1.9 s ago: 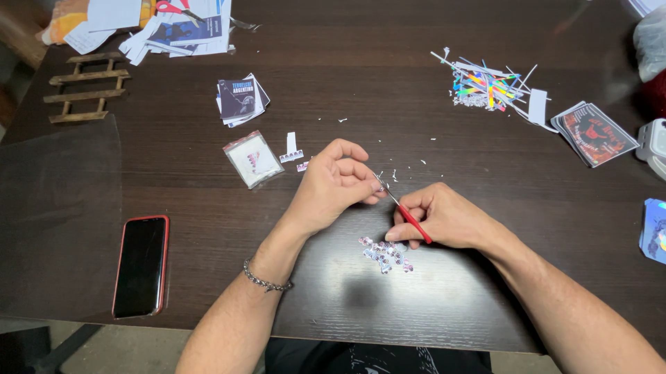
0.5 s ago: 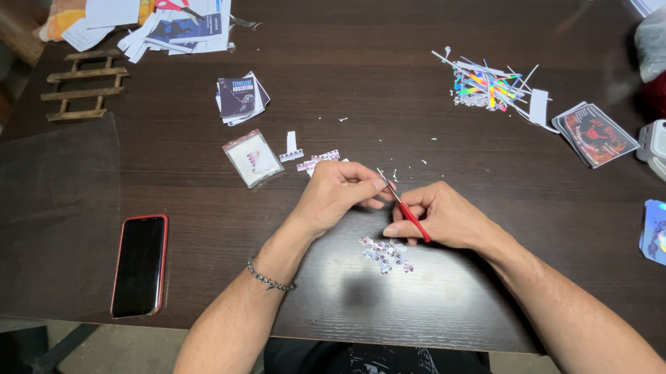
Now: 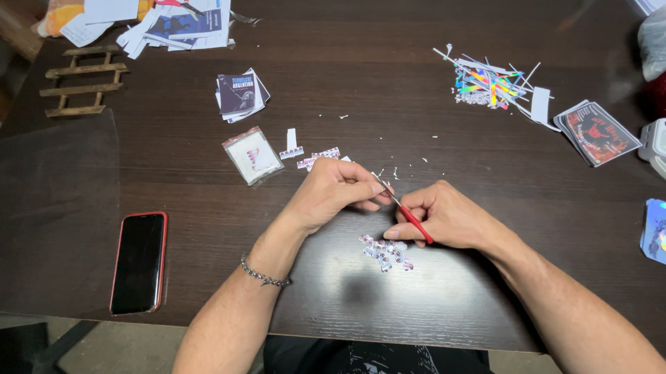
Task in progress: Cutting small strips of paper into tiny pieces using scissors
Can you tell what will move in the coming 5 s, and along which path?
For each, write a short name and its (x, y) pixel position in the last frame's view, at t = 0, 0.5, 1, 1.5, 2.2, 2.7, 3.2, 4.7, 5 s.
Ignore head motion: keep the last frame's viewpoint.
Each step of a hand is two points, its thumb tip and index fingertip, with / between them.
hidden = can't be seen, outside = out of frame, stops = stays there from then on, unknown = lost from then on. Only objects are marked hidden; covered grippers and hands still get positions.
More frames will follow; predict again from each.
red-handled scissors: (405, 211) (405, 201) (404, 198) (405, 209) (404, 209) (403, 209) (425, 178) (462, 148) (460, 148)
tiny printed paper piece: (383, 187) (392, 174) (393, 174) (385, 185) (384, 186) (384, 186) (387, 185) hidden hidden
left hand: (382, 189)/(387, 187) (388, 174)/(391, 173) (390, 173)/(392, 172) (383, 185)/(386, 185) (381, 187)/(386, 186) (382, 187)/(385, 187) (382, 187)/(384, 185) (370, 179)/(389, 167) (373, 177)/(386, 167)
right hand: (389, 238)/(406, 236) (383, 220)/(399, 227) (380, 214)/(395, 224) (388, 237)/(395, 233) (387, 235)/(396, 232) (386, 234)/(397, 232) (397, 200)/(400, 183) (422, 156)/(431, 147) (423, 157)/(431, 148)

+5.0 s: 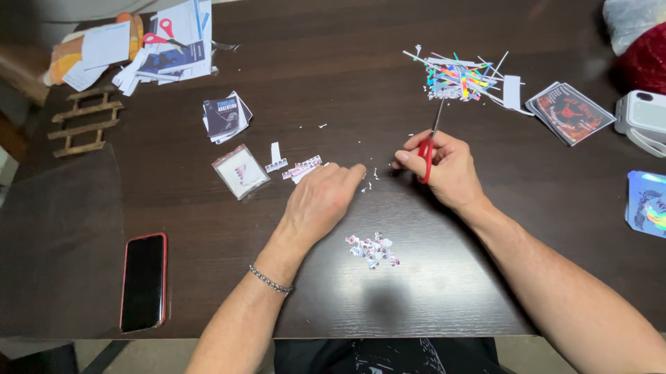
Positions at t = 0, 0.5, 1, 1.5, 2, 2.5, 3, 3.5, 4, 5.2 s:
red-handled scissors: (429, 143) (403, 167) (384, 191) (377, 196) (377, 196) (374, 202) stops
small pink-patterned paper strip: (365, 185) (372, 184) (345, 152) (367, 166) (356, 165) (356, 177) (356, 179) (353, 173) (352, 172) (354, 179)
left hand: (351, 180)/(363, 170) (365, 180)/(364, 163) (340, 159)/(345, 162) (361, 172)/(365, 171) (354, 168)/(359, 168) (356, 177)/(359, 179) (355, 180)/(358, 182) (350, 175)/(356, 176) (346, 173)/(345, 169) (347, 174)/(333, 160)
right hand: (394, 156)/(402, 147) (381, 186)/(384, 160) (368, 213)/(367, 201) (357, 217)/(361, 216) (359, 222)/(362, 219) (356, 225)/(363, 227) (357, 225)/(367, 229) (358, 226)/(373, 232) (358, 229)/(365, 228) (361, 227)/(377, 229)

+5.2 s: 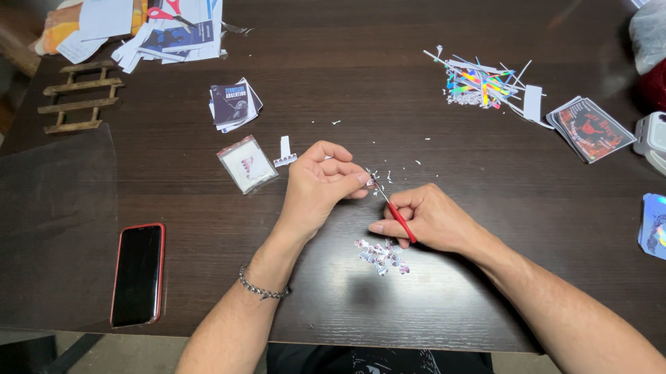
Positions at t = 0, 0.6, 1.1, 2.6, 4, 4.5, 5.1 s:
small pink-patterned paper strip: (370, 181) (375, 174) (383, 176) (382, 173) (373, 170) stops
left hand: (365, 176)/(350, 159) (369, 172)/(353, 164) (375, 177)/(361, 169) (376, 174)/(372, 163) (367, 170)/(357, 157) stops
right hand: (375, 231)/(392, 234) (372, 222)/(386, 230) (370, 224)/(381, 230) (371, 222)/(380, 225) (369, 224)/(388, 231) (370, 228)/(382, 228) (368, 226)/(380, 227)

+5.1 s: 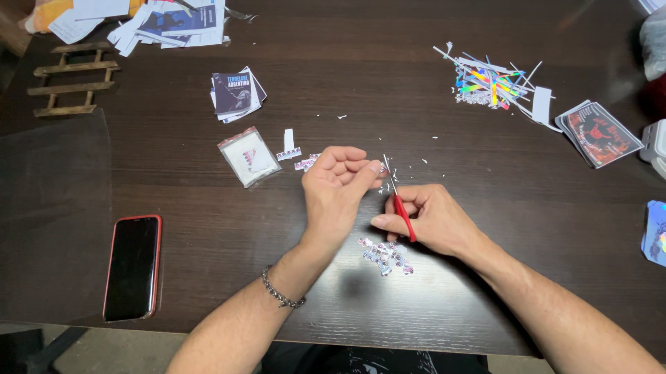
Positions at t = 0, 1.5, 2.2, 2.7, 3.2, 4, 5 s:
red-handled scissors: (399, 203) (398, 203) (403, 201) (409, 195) (402, 205) (402, 200) (435, 172)
small pink-patterned paper strip: (382, 166) (381, 169) (378, 172) (376, 168) (384, 171) (386, 171) (395, 185)
left hand: (377, 165)/(364, 156) (377, 167)/(363, 154) (373, 166)/(355, 145) (369, 167)/(360, 151) (381, 169)/(384, 159) (380, 172)/(374, 158) (382, 176)/(384, 162)
right hand: (373, 224)/(386, 227) (375, 222)/(393, 231) (382, 224)/(398, 231) (387, 219)/(389, 217) (382, 233)/(384, 225) (380, 223)/(389, 224) (402, 190)/(407, 169)

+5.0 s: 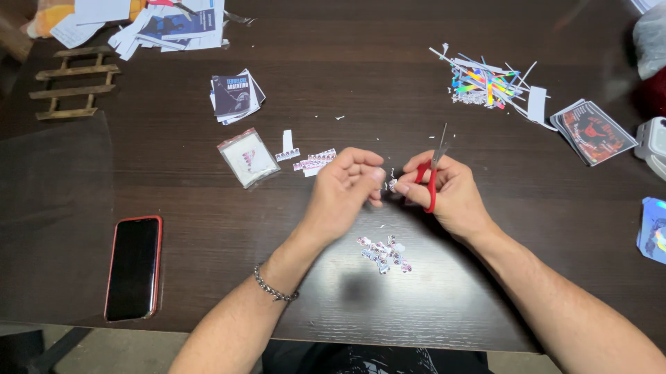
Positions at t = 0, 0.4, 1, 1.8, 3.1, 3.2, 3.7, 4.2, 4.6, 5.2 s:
red-handled scissors: (432, 171) (417, 191) (403, 200) (401, 201) (403, 197) (401, 200) stops
small pink-patterned paper strip: (392, 185) (393, 180) (386, 169) (390, 177) (374, 162) (377, 165) (385, 175) (385, 175) (382, 179) (387, 175)
left hand: (379, 175)/(381, 161) (389, 183)/(392, 179) (383, 165)/(385, 165) (386, 176)/(391, 179) (369, 163)/(369, 156) (374, 166)/(373, 158) (381, 174)/(375, 162) stops
right hand: (399, 189)/(405, 169) (433, 197)/(389, 210) (380, 227)/(382, 219) (380, 226)/(384, 222) (381, 223)/(385, 212) (380, 228)/(383, 215) (376, 226)/(382, 220) (375, 224)/(386, 225) (380, 225)/(397, 228) (375, 224)/(387, 229)

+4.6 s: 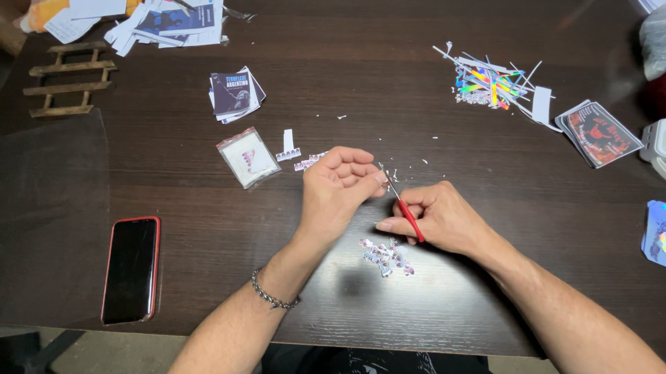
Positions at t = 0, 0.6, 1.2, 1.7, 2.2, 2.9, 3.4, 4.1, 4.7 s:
red-handled scissors: (403, 207) (401, 203) (401, 204) (409, 198) (400, 205) (399, 204) (399, 204) (399, 206) (434, 175)
small pink-patterned paper strip: (385, 181) (390, 176) (394, 177) (377, 170) (384, 174) (387, 175) (383, 174) (381, 178) (388, 186)
right hand: (382, 227)/(400, 230) (377, 226)/(390, 231) (376, 225)/(386, 230) (384, 219)/(395, 223) (377, 231)/(382, 223) (376, 227)/(384, 225) (376, 227)/(393, 232) (376, 228)/(393, 233) (395, 191)/(404, 164)

